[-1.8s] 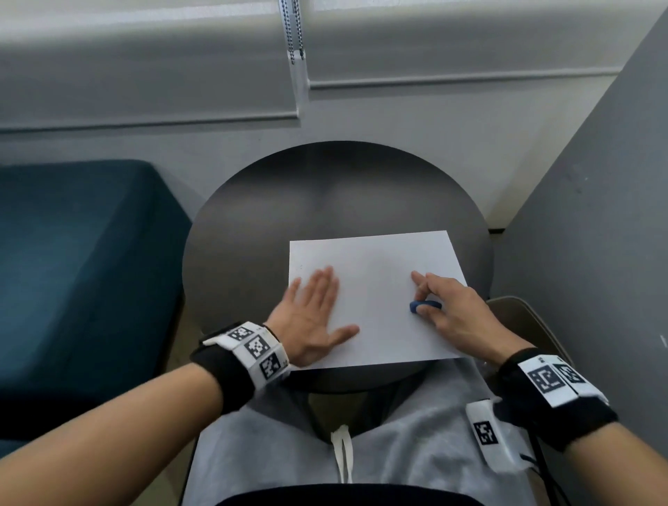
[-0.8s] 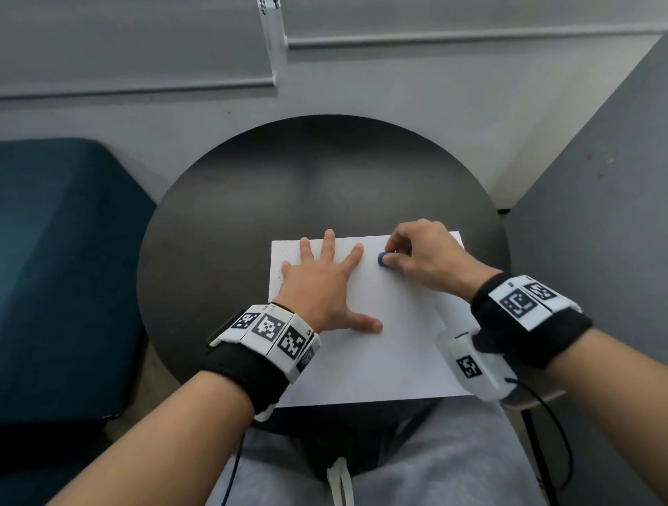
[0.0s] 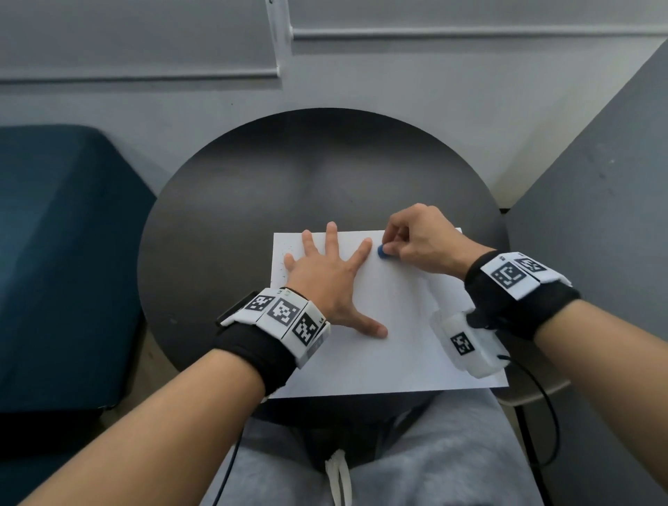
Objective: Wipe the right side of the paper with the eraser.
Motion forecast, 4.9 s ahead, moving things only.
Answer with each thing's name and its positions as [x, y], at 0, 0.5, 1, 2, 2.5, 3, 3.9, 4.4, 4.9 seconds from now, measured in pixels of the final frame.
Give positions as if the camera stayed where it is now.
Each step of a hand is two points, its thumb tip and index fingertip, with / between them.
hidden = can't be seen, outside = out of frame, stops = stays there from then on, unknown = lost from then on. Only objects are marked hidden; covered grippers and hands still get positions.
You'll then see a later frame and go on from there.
small blue eraser: [383, 251] [386, 277] [386, 301] [393, 332] [391, 299] [391, 286] [400, 313] [402, 307] [398, 276]
left hand: [385, 334]/[369, 237] [388, 339]/[373, 239] [389, 345]/[373, 238] stops
right hand: [383, 249]/[387, 249] [387, 276]/[391, 276] [389, 299]/[390, 297] [398, 331]/[396, 331] [390, 294]/[392, 293] [392, 284]/[394, 283] [401, 311]/[402, 310] [405, 303]/[405, 303] [398, 275]/[401, 273]

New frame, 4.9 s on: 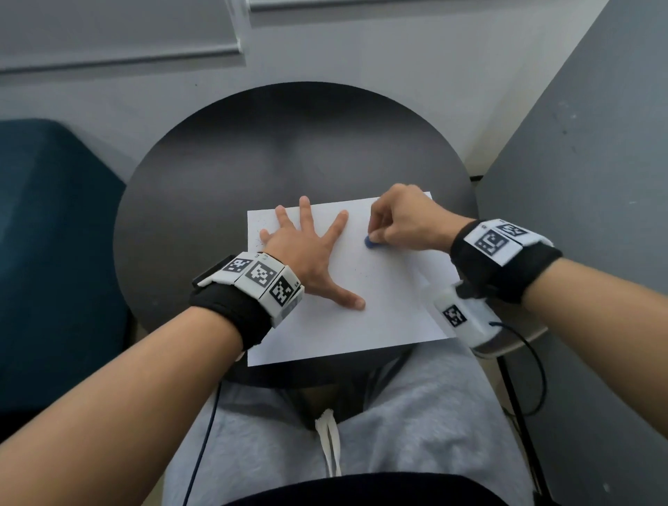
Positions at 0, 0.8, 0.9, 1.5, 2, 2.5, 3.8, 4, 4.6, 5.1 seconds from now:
small blue eraser: [371, 242] [379, 270] [379, 268] [386, 288] [373, 227] [363, 238] [361, 257] [370, 264] [375, 229] [381, 247]
right hand: [370, 240]/[373, 239] [381, 268]/[384, 267] [382, 267]/[385, 266] [390, 287]/[389, 285] [371, 228]/[373, 224] [364, 236]/[365, 234] [362, 254]/[361, 252] [373, 261]/[372, 261] [375, 226]/[375, 226] [380, 242]/[380, 242]

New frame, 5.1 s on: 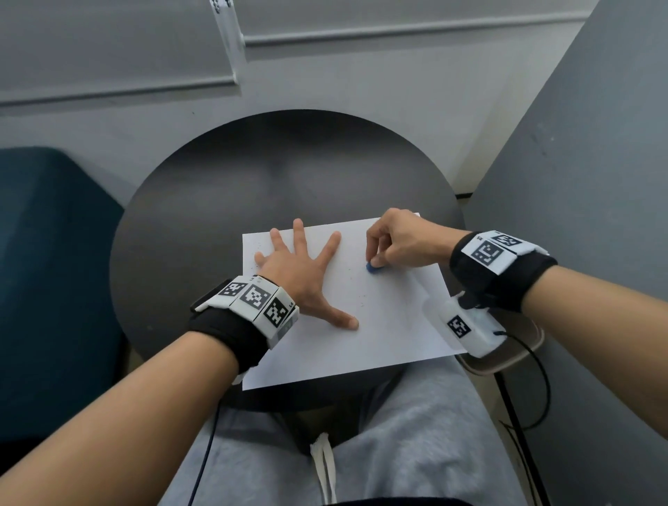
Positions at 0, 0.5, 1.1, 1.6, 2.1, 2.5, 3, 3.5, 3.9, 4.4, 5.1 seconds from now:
small blue eraser: [373, 267] [371, 253] [378, 272] [381, 289] [381, 288] [383, 304] [383, 294] [373, 253] [377, 277] [385, 325] [364, 248]
left hand: [357, 328]/[335, 231] [357, 328]/[336, 232] [357, 328]/[336, 231] [357, 329]/[336, 231] [371, 344]/[362, 251] [380, 349]/[369, 252] [380, 348]/[360, 248] [380, 346]/[350, 246] [380, 346]/[350, 246] [380, 344]/[350, 245] [379, 346]/[339, 244]
right hand: [371, 263]/[372, 262] [372, 251]/[373, 252] [381, 268]/[378, 269] [382, 285]/[381, 286] [380, 283]/[379, 282] [384, 299]/[382, 299] [385, 293]/[383, 293] [372, 250]/[373, 249] [379, 275]/[379, 275] [388, 325]/[385, 326] [360, 247]/[365, 244]

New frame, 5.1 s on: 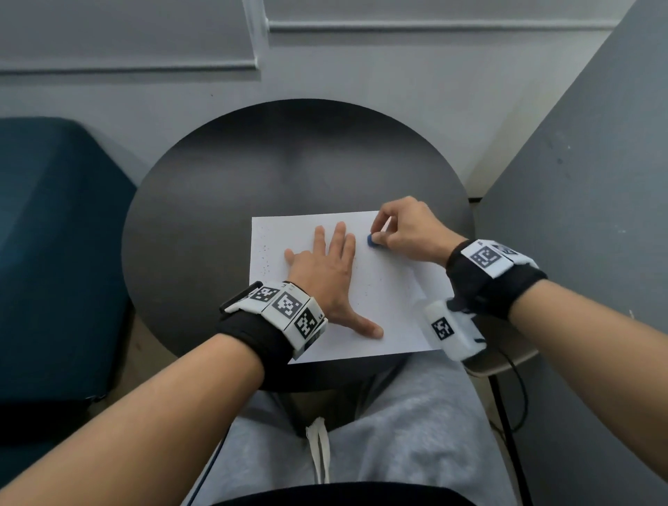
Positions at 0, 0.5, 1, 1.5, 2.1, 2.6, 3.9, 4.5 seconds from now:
small blue eraser: [373, 240] [361, 263] [364, 261] [417, 291] [417, 288] stops
left hand: [381, 336]/[348, 234] [381, 335]/[349, 234] [382, 336]/[349, 234] [390, 326]/[351, 250] [332, 280]/[290, 232] [316, 271]/[276, 230] [357, 270]/[327, 225] [332, 267]/[308, 215]
right hand: [369, 238]/[374, 236] [361, 261]/[366, 258] [362, 260]/[365, 254] [412, 292]/[417, 295] [414, 290]/[417, 291] [415, 288]/[418, 290] [417, 289]/[422, 288] [413, 291]/[416, 287]

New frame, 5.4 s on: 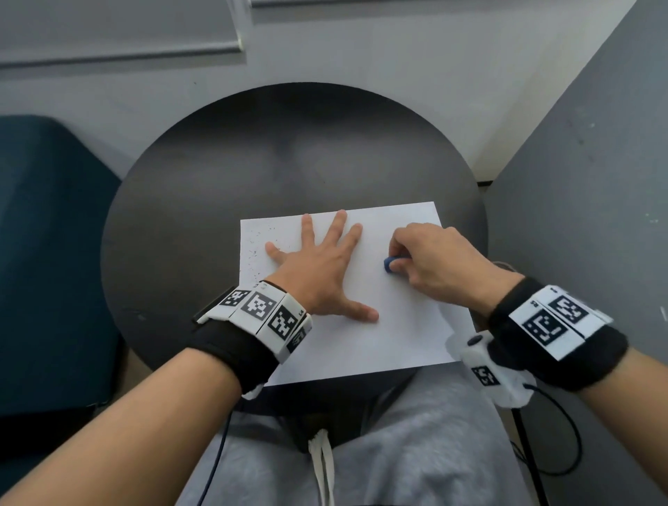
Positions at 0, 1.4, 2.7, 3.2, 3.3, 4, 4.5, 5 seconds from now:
small blue eraser: [389, 265] [384, 290] [389, 299] [390, 262] [391, 265] [396, 288] [389, 256] [386, 233]
left hand: [378, 321]/[358, 226] [380, 336]/[366, 226] stops
right hand: [389, 261]/[394, 261] [383, 289]/[384, 286] [387, 298]/[389, 296] [389, 261]/[393, 259] [390, 262]/[394, 261] [396, 279]/[396, 276] [387, 248]/[388, 246] [383, 227]/[386, 227]

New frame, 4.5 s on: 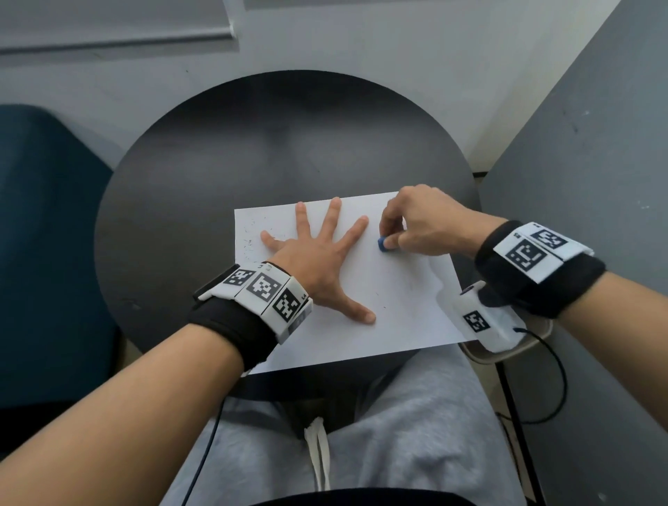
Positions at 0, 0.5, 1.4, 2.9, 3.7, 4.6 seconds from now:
small blue eraser: [383, 244] [380, 222] [381, 227] [381, 232] [389, 224] [391, 235]
right hand: [381, 237]/[382, 235] [377, 216]/[381, 216] [378, 220]/[382, 219] [380, 229]/[383, 231] [388, 222]/[390, 224] [391, 235]/[393, 235]

